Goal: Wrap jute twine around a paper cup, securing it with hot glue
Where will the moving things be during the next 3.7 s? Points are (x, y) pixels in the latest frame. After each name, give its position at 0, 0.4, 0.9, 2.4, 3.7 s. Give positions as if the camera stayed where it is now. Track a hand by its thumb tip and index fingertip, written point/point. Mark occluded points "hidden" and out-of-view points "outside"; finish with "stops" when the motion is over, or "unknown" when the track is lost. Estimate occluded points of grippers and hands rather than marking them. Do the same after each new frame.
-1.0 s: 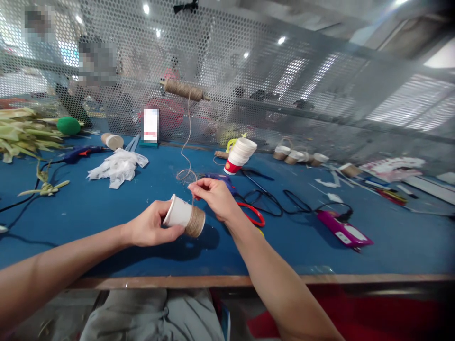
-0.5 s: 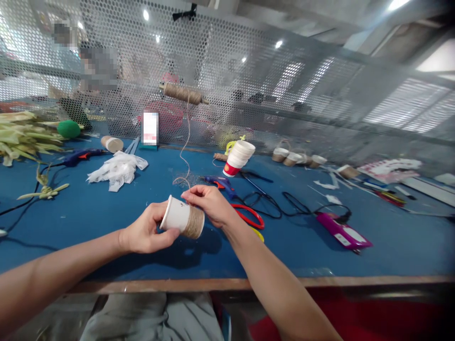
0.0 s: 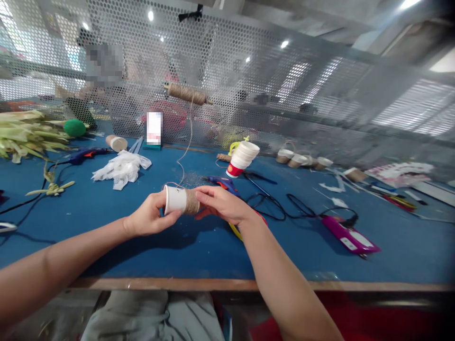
blue hot glue gun: (226, 185) (226, 185) hidden (214, 190) (211, 196)
left hand: (179, 214)/(184, 211) (177, 195)/(181, 193) (180, 197)/(179, 198) unknown
right hand: (197, 191)/(188, 195) (186, 209)/(184, 190) (206, 181)/(207, 182) (207, 200)/(218, 210) (208, 205)/(215, 212)

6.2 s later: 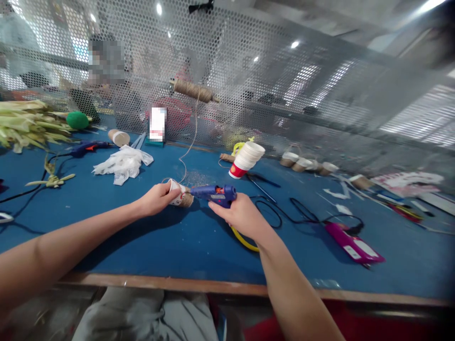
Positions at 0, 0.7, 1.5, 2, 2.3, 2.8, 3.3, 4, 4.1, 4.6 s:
paper cup partly wrapped in twine: (181, 194) (182, 195) (191, 211) (192, 213) (188, 211) (191, 216) (191, 214) (192, 216) (192, 216) (187, 205)
blue hot glue gun: (216, 193) (215, 187) (221, 179) hidden hidden hidden hidden hidden hidden (224, 184)
strand of jute twine: (185, 168) (185, 168) (185, 168) (202, 172) (209, 169) (204, 173) (207, 173) (199, 179) (199, 180) (189, 179)
left hand: (182, 190)/(183, 195) (183, 193)/(182, 199) (187, 219)/(186, 225) (190, 210)/(193, 216) (191, 202)/(191, 211) (192, 210)/(195, 217) (191, 209)/(195, 216) (190, 212)/(194, 219) (190, 213)/(194, 219) (185, 195)/(189, 200)
right hand: (212, 202)/(219, 210) (209, 197)/(216, 206) (207, 176)/(210, 185) (205, 175)/(207, 178) (212, 171)/(215, 174) (204, 176)/(207, 179) (207, 174)/(210, 178) (198, 181)/(201, 185) (196, 182)/(200, 187) (197, 184)/(195, 189)

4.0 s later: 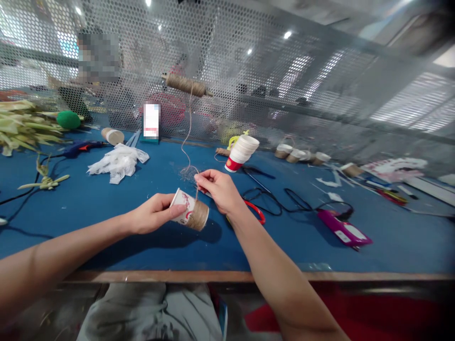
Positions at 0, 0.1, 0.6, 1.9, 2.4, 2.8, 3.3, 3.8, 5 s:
paper cup partly wrapped in twine: (190, 210) (190, 210) (184, 200) (176, 196) (176, 200) (178, 204) (175, 201) (172, 195) (172, 189)
blue hot glue gun: hidden hidden (219, 178) (219, 178) (219, 178) (219, 178) (219, 178) (220, 169) (201, 185)
strand of jute twine: (196, 174) (195, 175) (185, 175) (180, 168) (179, 169) (176, 162) stops
left hand: (187, 207)/(192, 213) (187, 207)/(192, 214) (182, 190)/(186, 195) (179, 192)/(180, 193) (178, 195)/(179, 197) (181, 192)/(180, 202) (179, 191)/(175, 200) (176, 184)/(171, 194) (173, 179)/(172, 187)
right hand: (194, 176)/(198, 180) (192, 177)/(196, 182) (194, 179)/(192, 184) (189, 187)/(182, 186) (187, 194)/(183, 197) (185, 191)/(176, 191) (217, 170)/(216, 168) (221, 180)/(220, 176) (201, 195)/(206, 200)

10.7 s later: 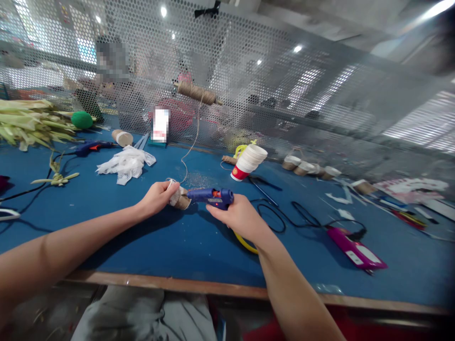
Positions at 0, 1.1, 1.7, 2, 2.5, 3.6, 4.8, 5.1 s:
paper cup partly wrapped in twine: (178, 195) (179, 196) (181, 198) (183, 201) (189, 215) stops
blue hot glue gun: (214, 197) (217, 186) (226, 176) (221, 181) (225, 184) stops
strand of jute twine: (186, 169) (186, 169) (186, 169) (186, 169) (187, 180) (206, 175) (208, 174) (205, 175)
left hand: (180, 184)/(180, 196) (180, 185)/(177, 198) (182, 190)/(179, 202) (185, 200)/(183, 205) (189, 222)/(186, 224) (189, 203)/(189, 208) (190, 204)/(189, 210) (190, 205)/(190, 212)
right hand: (209, 206)/(214, 209) (207, 198)/(211, 200) (220, 179)/(223, 187) (217, 181)/(221, 187) (185, 189)/(183, 192) (204, 179)/(204, 180) (204, 179)/(206, 181) (200, 181)/(201, 184)

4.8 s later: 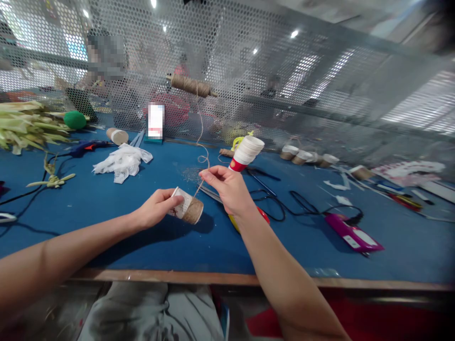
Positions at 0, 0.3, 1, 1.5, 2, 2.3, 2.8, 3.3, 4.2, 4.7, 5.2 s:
paper cup partly wrapped in twine: (187, 206) (188, 207) (188, 206) (188, 205) (181, 191) (183, 191) (179, 196) stops
blue hot glue gun: (221, 177) (221, 177) (221, 177) (221, 177) (221, 177) (221, 177) (221, 177) (221, 177) (214, 187) (210, 191) (210, 193)
strand of jute twine: (204, 168) (200, 169) (192, 176) (191, 176) (183, 164) stops
left hand: (187, 198)/(187, 205) (188, 200)/(188, 207) (183, 203)/(185, 211) (182, 200)/(185, 206) (177, 181)/(183, 186) (179, 183)/(186, 186) (182, 189)/(187, 191) (183, 192)/(183, 198) (178, 186)/(179, 195) stops
right hand: (200, 173)/(202, 175) (196, 175)/(198, 178) (188, 182)/(190, 186) (186, 185)/(188, 189) (193, 182)/(189, 182) (193, 199)/(190, 181) (187, 199)/(187, 187) (223, 183)/(228, 184) (208, 198)/(215, 205) (205, 202)/(215, 207) (206, 204)/(212, 208)

